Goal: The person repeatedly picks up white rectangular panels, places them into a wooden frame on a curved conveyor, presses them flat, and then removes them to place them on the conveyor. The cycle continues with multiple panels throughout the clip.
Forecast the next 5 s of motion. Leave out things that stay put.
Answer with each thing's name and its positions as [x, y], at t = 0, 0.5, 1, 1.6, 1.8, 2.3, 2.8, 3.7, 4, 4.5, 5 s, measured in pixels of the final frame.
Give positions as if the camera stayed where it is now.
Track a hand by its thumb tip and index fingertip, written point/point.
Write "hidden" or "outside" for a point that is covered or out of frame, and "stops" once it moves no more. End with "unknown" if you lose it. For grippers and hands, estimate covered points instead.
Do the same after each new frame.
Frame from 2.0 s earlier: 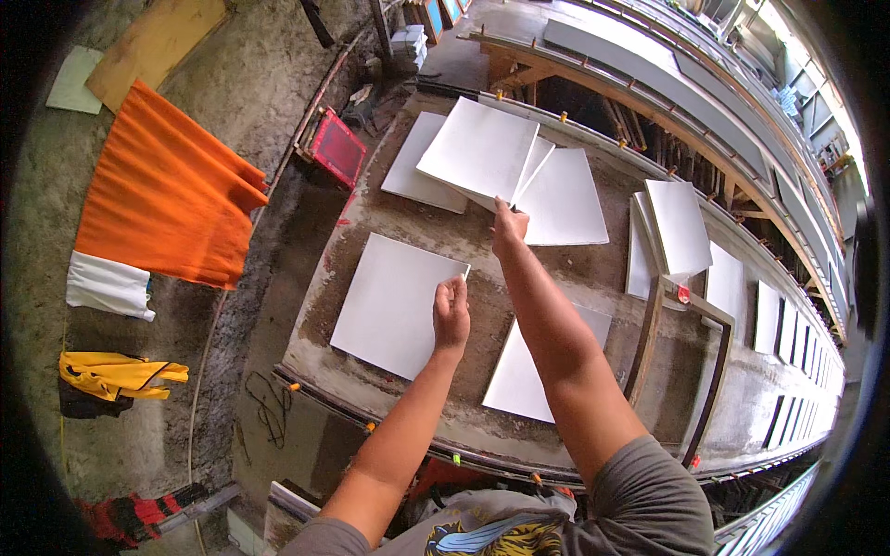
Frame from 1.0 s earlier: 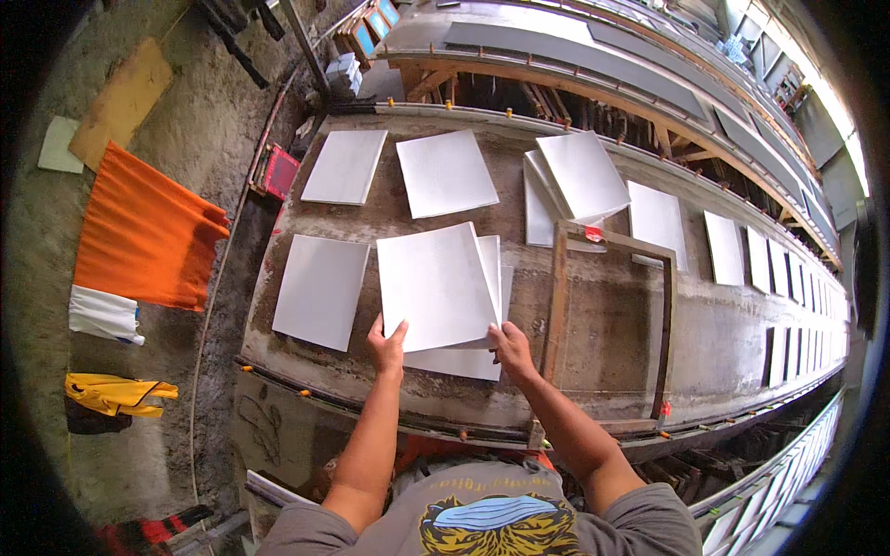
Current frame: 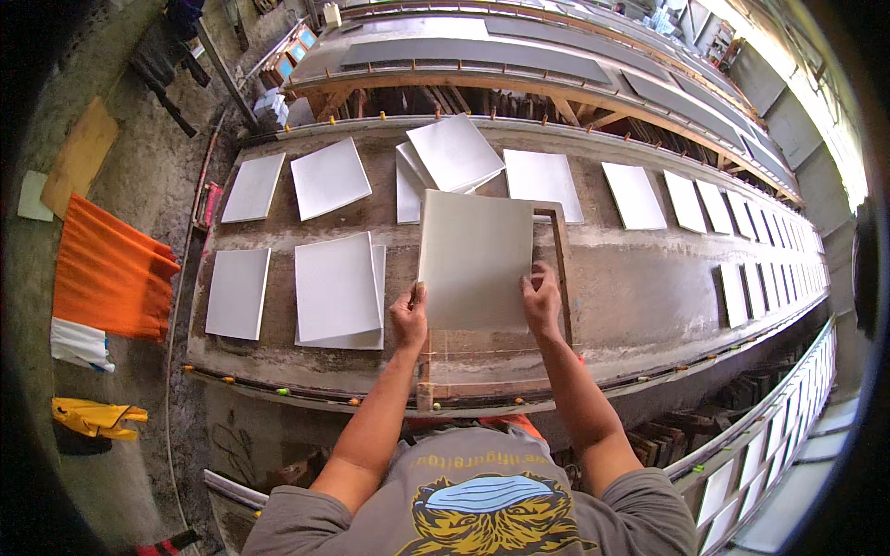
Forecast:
white rectangular panel: [476, 261] [532, 265] [499, 289] [491, 299] stops
left hand: [425, 286]/[422, 281] [469, 261]/[451, 243] [447, 303]/[438, 296] [442, 319]/[439, 305] [441, 320]/[438, 307] [439, 318]/[434, 303] [440, 319]/[431, 303] [441, 320]/[429, 303] [453, 318]/[437, 295] [481, 307]/[468, 282] [482, 315]/[467, 289]
right hand: [523, 279]/[537, 264] [556, 249]/[561, 232] [529, 280]/[540, 266] [521, 289]/[531, 278] [520, 289]/[529, 278] [519, 291]/[531, 278] [518, 290]/[532, 278] [516, 296]/[532, 282] [518, 297]/[536, 282] [496, 309]/[507, 282] [488, 280]/[501, 250]

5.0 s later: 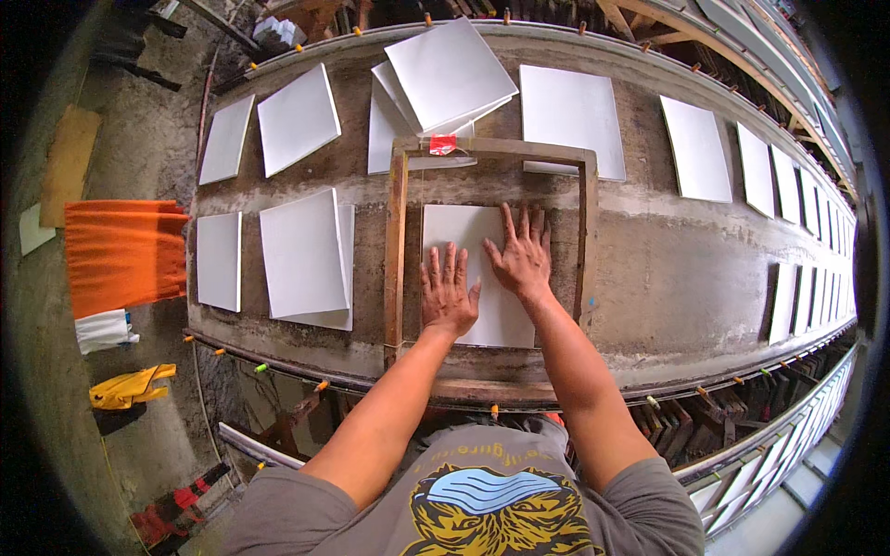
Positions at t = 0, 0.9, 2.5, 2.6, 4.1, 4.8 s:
wooden frame with red tag: [488, 267] [488, 267] [490, 270] [490, 270] [640, 279] [640, 278]
left hand: [477, 284]/[460, 250] [485, 287]/[449, 253] [397, 284]/[388, 292] [395, 284]/[386, 291] [562, 295]/[544, 301] [563, 294]/[545, 298]
right hand: [487, 241]/[508, 202] [461, 250]/[448, 218] [576, 291]/[598, 272] [576, 291]/[599, 271] [692, 293]/[704, 275] [690, 292]/[704, 274]

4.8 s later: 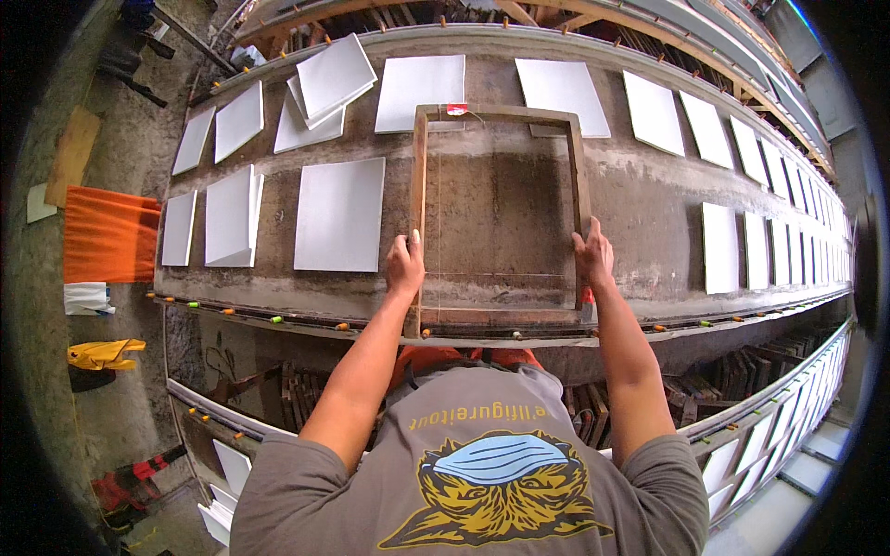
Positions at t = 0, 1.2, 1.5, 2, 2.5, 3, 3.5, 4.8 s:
white rectangular panel: [229, 215] [229, 215] [229, 215] [229, 215] [237, 215] [250, 211] [343, 191] [496, 209]
left hand: [417, 233]/[409, 243] [418, 240]/[412, 243] [398, 232]/[389, 230] [269, 223]/[260, 226] [234, 244]/[221, 248] [237, 234]/[244, 245] [309, 218]/[316, 226] [441, 212]/[445, 196]
right hand: [577, 235]/[594, 218] [576, 237]/[596, 216] [502, 214]/[522, 183] [299, 226]/[307, 211] [265, 234]/[281, 221] [288, 192]/[301, 185] [429, 141]/[438, 153] [513, 198]/[527, 137]

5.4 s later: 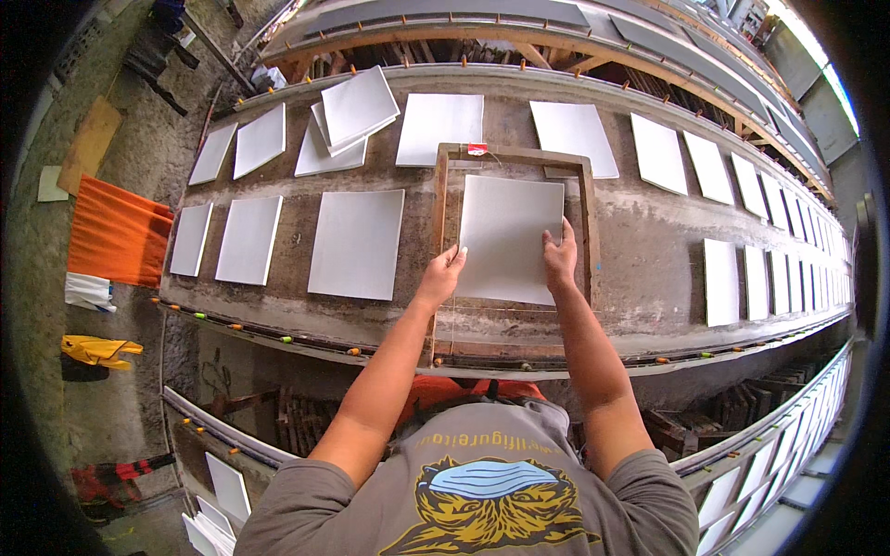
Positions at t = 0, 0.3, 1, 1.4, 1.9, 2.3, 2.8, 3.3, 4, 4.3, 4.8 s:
white rectangular panel: [510, 239] [511, 247] [503, 252] stops
left hand: [464, 250]/[459, 246] [475, 261]/[456, 256] [479, 268]/[455, 266] [476, 267]/[454, 267] [476, 268]/[453, 268] [475, 272]/[452, 263] [495, 278]/[477, 254] [508, 262]/[495, 234] [505, 274]/[492, 242] [510, 273]/[480, 239] [514, 277]/[476, 236]
right hand: [543, 231]/[560, 215] [540, 240]/[560, 224] [532, 251]/[554, 235] [531, 252]/[553, 237] [531, 254]/[552, 238] [530, 254]/[552, 238] [530, 255]/[551, 239] [529, 258]/[551, 241] [511, 224]/[532, 198] [494, 265]/[501, 235] [477, 257]/[472, 229]

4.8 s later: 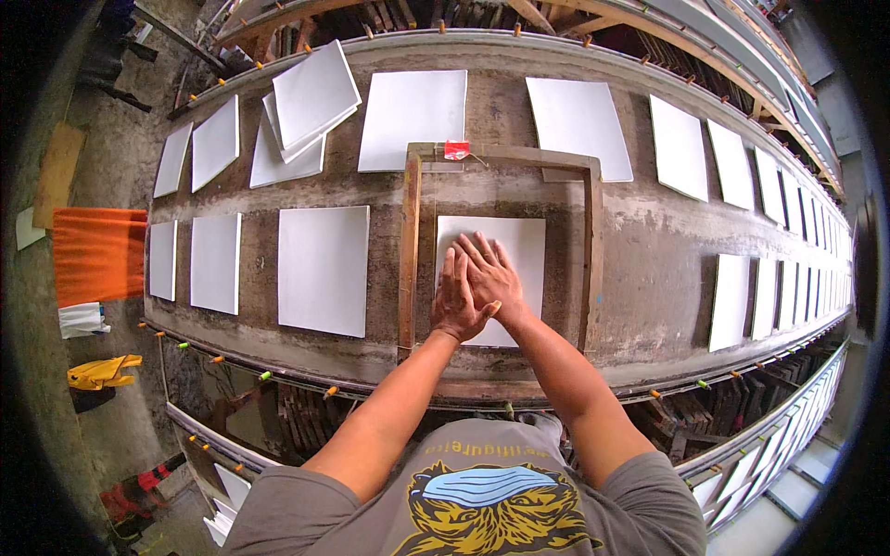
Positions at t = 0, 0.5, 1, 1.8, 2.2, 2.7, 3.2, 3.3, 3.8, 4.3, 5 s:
wooden frame with red tag: [501, 267] [501, 267] [501, 267] [502, 272] [507, 272] [572, 271] [627, 274] [629, 277] [641, 280] [639, 281] [648, 278]
left hand: [503, 305]/[461, 253] [493, 292]/[461, 252] [487, 289]/[468, 258] [410, 295]/[394, 286] [412, 290]/[402, 288] [466, 296]/[452, 295] [550, 298]/[527, 295] [554, 300]/[532, 297] [564, 301]/[548, 299] [565, 304]/[551, 302] [540, 291]/[521, 284]
right hand: [462, 275]/[456, 243] [476, 264]/[485, 227] [493, 294]/[507, 256] [577, 295]/[610, 273] [590, 295]/[612, 277] [652, 283]/[668, 264] [683, 292]/[698, 275] [684, 293]/[698, 276] [687, 294]/[701, 277] [686, 296]/[699, 280] [622, 285]/[645, 256]

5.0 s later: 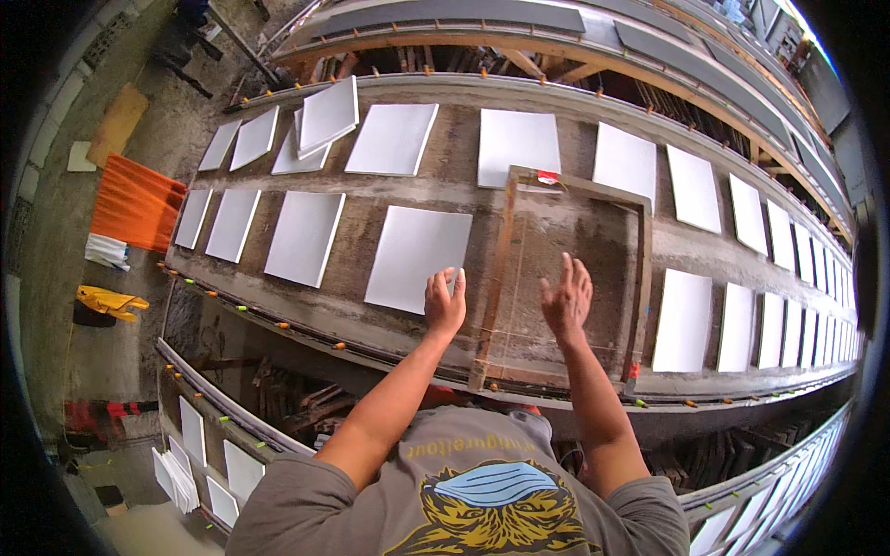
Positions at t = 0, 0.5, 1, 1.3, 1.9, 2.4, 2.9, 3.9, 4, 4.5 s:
white rectangular panel: [328, 114] [328, 114] [328, 114] [323, 115] [289, 142] [362, 175] [484, 177] [652, 271] [623, 279] [583, 275]
white rectangular panel: [299, 133] [299, 133] [299, 133] [299, 138] [258, 164] [310, 197] [392, 178] [395, 246] [379, 239] [398, 248]
left hand: [459, 274]/[449, 271] [348, 222]/[342, 223] [309, 197]/[311, 198] [307, 197]/[309, 199] [282, 186]/[297, 182] [369, 223]/[364, 215] [445, 220]/[442, 211] [379, 271]/[372, 276] [367, 269]/[367, 272] [400, 282]/[410, 299]
right hand: [546, 282]/[568, 254] [374, 221]/[391, 202] [348, 142]/[373, 145] [360, 127]/[367, 137] [367, 156]/[365, 163] [441, 204]/[464, 184] [542, 231]/[555, 220] [696, 272]/[687, 272] [667, 257]/[660, 253] [578, 219]/[582, 211]

